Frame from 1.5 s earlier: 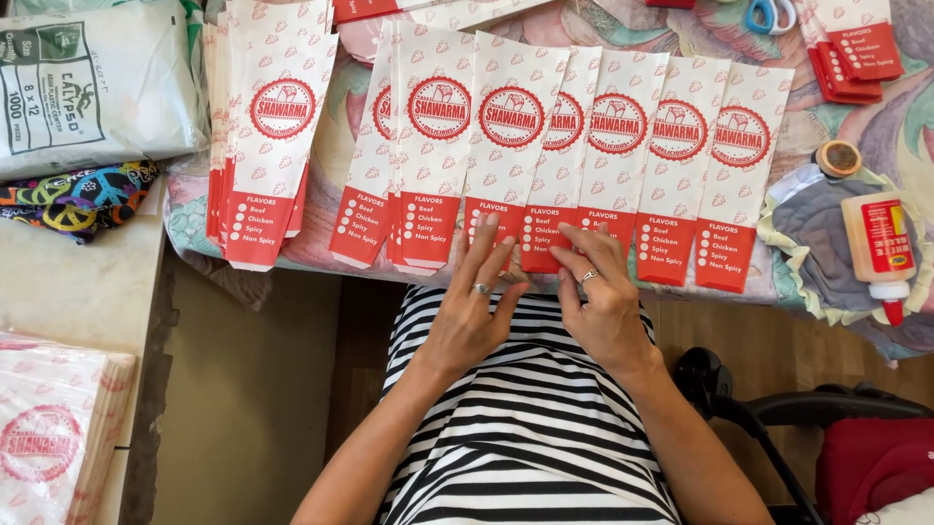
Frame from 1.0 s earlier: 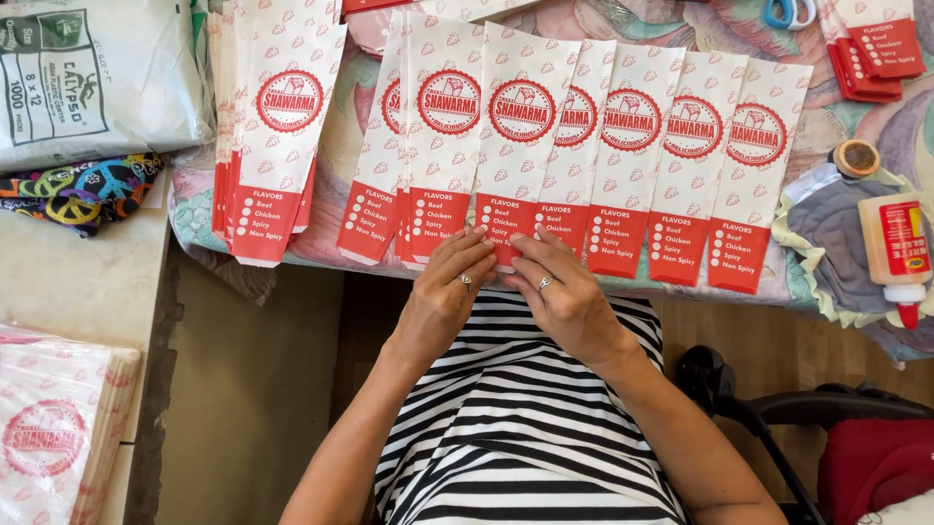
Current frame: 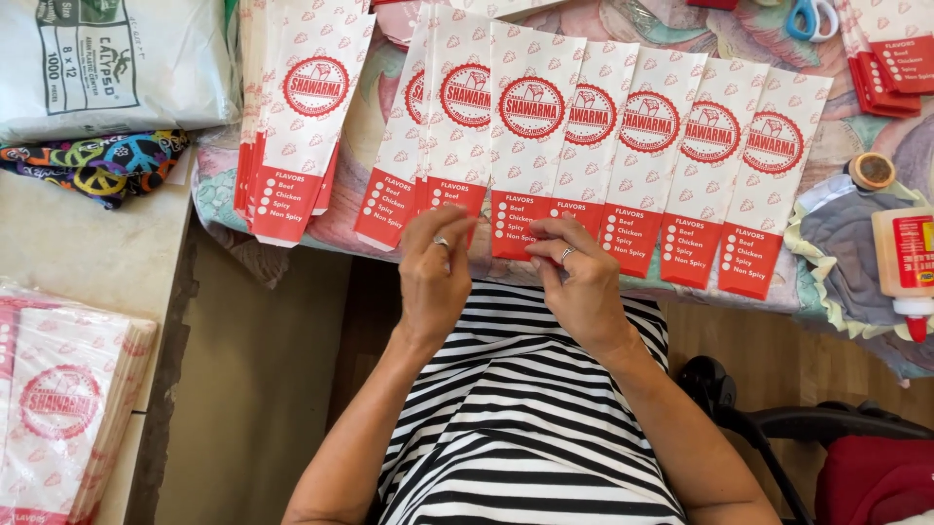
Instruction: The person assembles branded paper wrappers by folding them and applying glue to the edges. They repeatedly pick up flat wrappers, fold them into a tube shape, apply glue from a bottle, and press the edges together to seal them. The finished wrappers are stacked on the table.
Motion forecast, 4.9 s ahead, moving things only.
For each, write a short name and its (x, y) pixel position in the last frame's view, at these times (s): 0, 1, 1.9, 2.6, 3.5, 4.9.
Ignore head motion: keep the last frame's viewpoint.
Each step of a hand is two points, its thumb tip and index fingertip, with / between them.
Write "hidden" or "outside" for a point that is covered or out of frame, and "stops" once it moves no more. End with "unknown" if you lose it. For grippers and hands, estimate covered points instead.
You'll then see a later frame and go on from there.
red and white shawarma wrapper: (460, 131) (439, 120) (395, 80) (465, 136) stops
left hand: (464, 232)/(474, 221) (457, 210)/(399, 150) (352, 167)/(335, 125) (477, 220)/(466, 190) (453, 260)/(455, 248) (450, 242)/(448, 243)
right hand: (532, 255)/(529, 251) (532, 261)/(519, 253) (536, 262)/(525, 253) (530, 262)/(521, 254) (467, 261)/(469, 249) (472, 248)/(479, 255)

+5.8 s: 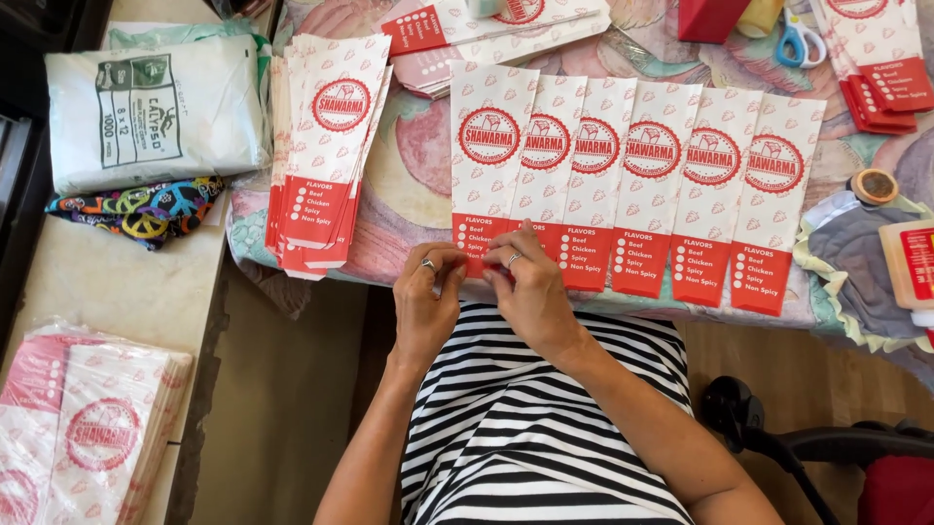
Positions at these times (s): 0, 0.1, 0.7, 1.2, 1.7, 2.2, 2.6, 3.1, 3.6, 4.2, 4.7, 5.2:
red and white shawarma wrapper: (331, 139) (331, 139) (335, 135) (445, 162) (452, 174) (433, 168) (433, 167) (424, 160) (422, 159) (427, 158) stops
left hand: (459, 264)/(464, 259) (451, 263)/(462, 263) (326, 207)/(330, 189) (449, 228)/(440, 227) (422, 240)/(420, 208) (441, 222)/(418, 205) (433, 225)/(434, 187) (430, 215)/(426, 183) (417, 274)/(421, 260) (413, 265)/(412, 260) (413, 256)/(410, 249) (344, 202)/(311, 183)
right hand: (485, 268)/(487, 264) (489, 268)/(486, 260) (489, 266)/(482, 261) (489, 267)/(482, 258) (490, 268)/(481, 259) (490, 268)/(483, 259) (491, 270)/(482, 259) (494, 270)/(481, 258) (427, 277)/(430, 264) (426, 266)/(432, 266) (433, 264)/(436, 264) (434, 264)/(437, 263)

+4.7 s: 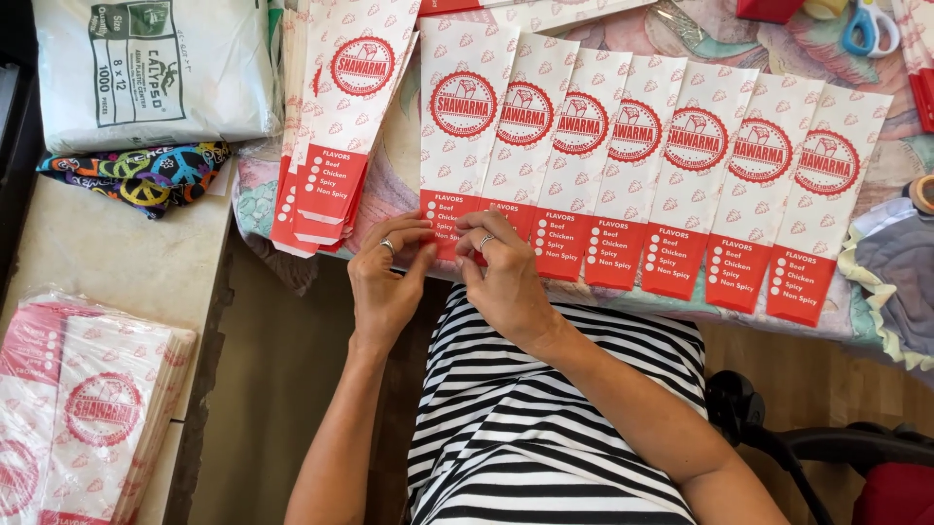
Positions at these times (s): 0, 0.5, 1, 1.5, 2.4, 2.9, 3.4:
red and white shawarma wrapper: (349, 106) (351, 106) (348, 103) (399, 131) stops
left hand: (436, 245)/(433, 238) (362, 181)/(329, 158) (343, 154)/(331, 159) (423, 234)/(405, 195) (380, 249)/(383, 235) (377, 245)/(378, 239) (376, 248)/(377, 245)
right hand: (456, 254)/(459, 255) (457, 255)/(460, 254) (456, 255)/(458, 251) (455, 256)/(455, 250) (393, 254)/(399, 243) stops

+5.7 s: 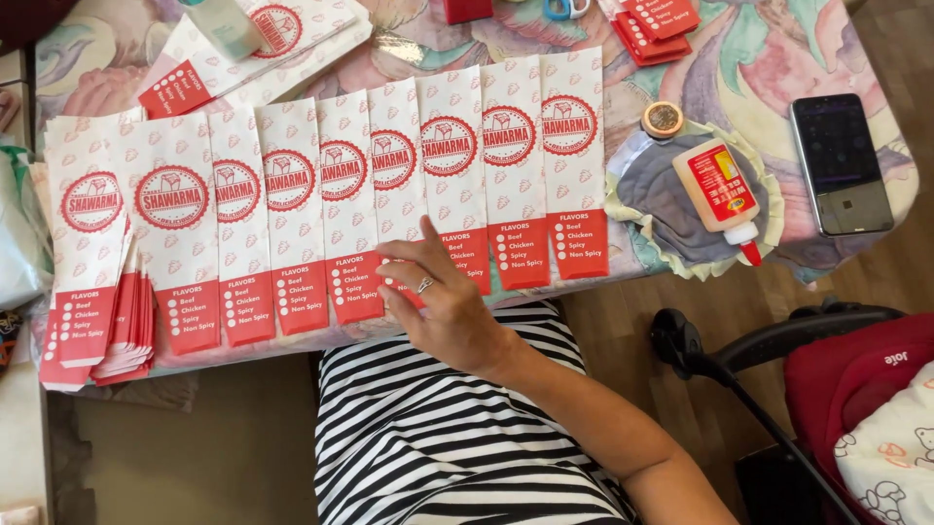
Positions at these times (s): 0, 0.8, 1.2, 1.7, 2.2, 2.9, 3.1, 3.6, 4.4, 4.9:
white glue bottle with red nozzle: (718, 191) (718, 191) (718, 191) (718, 191) (718, 191) (789, 211) (747, 249) (675, 270) (659, 272) (693, 272)
right hand: (379, 288)/(377, 277) (402, 282)/(397, 266) (389, 274)/(387, 256) (397, 269)/(395, 250) (483, 255)/(481, 240) (755, 224)/(791, 194) (734, 270)/(773, 234) (656, 289)/(691, 254) (641, 290)/(675, 262) (673, 287)/(714, 261)

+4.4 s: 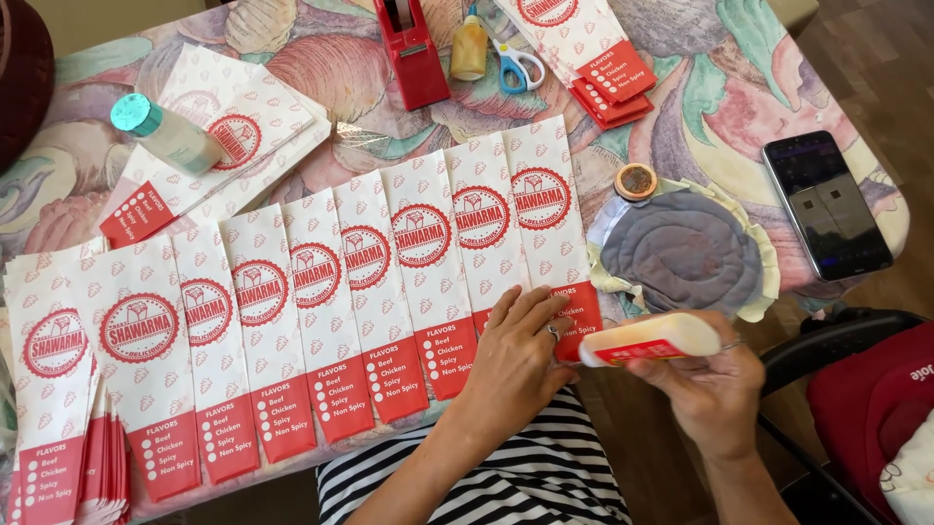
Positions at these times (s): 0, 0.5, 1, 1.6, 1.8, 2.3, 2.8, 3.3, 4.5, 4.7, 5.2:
white glue bottle with red nozzle: (651, 341) (687, 337) (694, 336) (708, 341) (638, 347) (569, 363) (615, 357) (614, 355) (532, 372) (495, 380) (544, 374)
left hand: (575, 376)/(568, 322) (572, 344)/(567, 322) (543, 333)/(567, 321) (522, 331)/(534, 320) (514, 362)/(505, 354) (514, 400)/(509, 350) (512, 369)/(509, 346) (482, 360)/(507, 345) (451, 410)/(443, 377) (449, 420)/(445, 378) (446, 390)/(445, 376)
right hand: (635, 365)/(666, 330) (668, 357)/(706, 325) (675, 354)/(714, 325) (699, 356)/(740, 327) (627, 367)/(662, 336) (558, 387)/(582, 348) (600, 379)/(634, 344) (601, 374)/(634, 347) (522, 396)/(545, 355) (487, 407)/(507, 365) (533, 398)/(558, 360)

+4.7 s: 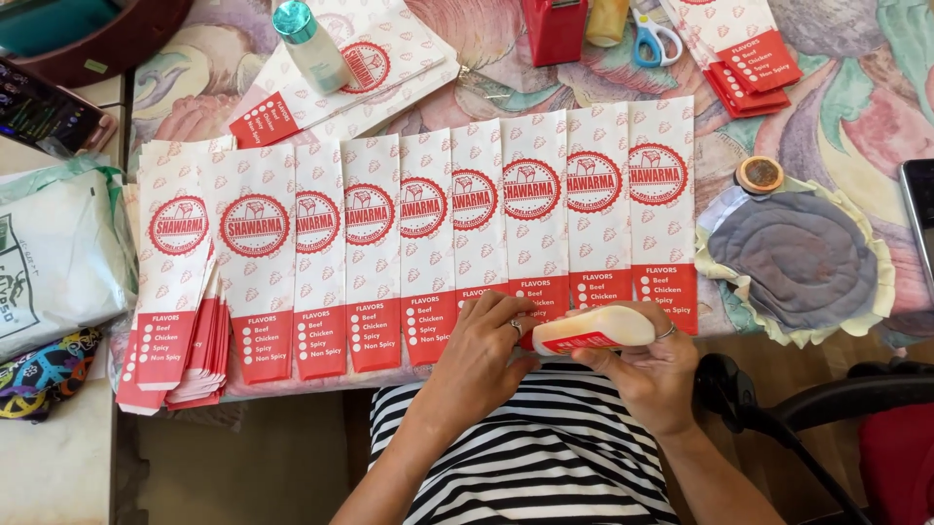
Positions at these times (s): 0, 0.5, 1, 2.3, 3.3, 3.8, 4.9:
white glue bottle with red nozzle: (594, 331) (648, 334) (640, 331) (582, 335) (539, 332) (463, 340) (519, 336)
left hand: (534, 363)/(539, 322) (537, 334)/(538, 321) (510, 328)/(538, 319) (478, 346)/(480, 329) (426, 357)/(423, 337) (420, 371)/(421, 343) (398, 350)/(418, 341)
right hand: (580, 355)/(609, 319) (630, 355)/(662, 324) (624, 350)/(656, 321) (567, 358)/(595, 321) (529, 354)/(557, 317) (458, 361)/(474, 326) (505, 361)/(531, 324)

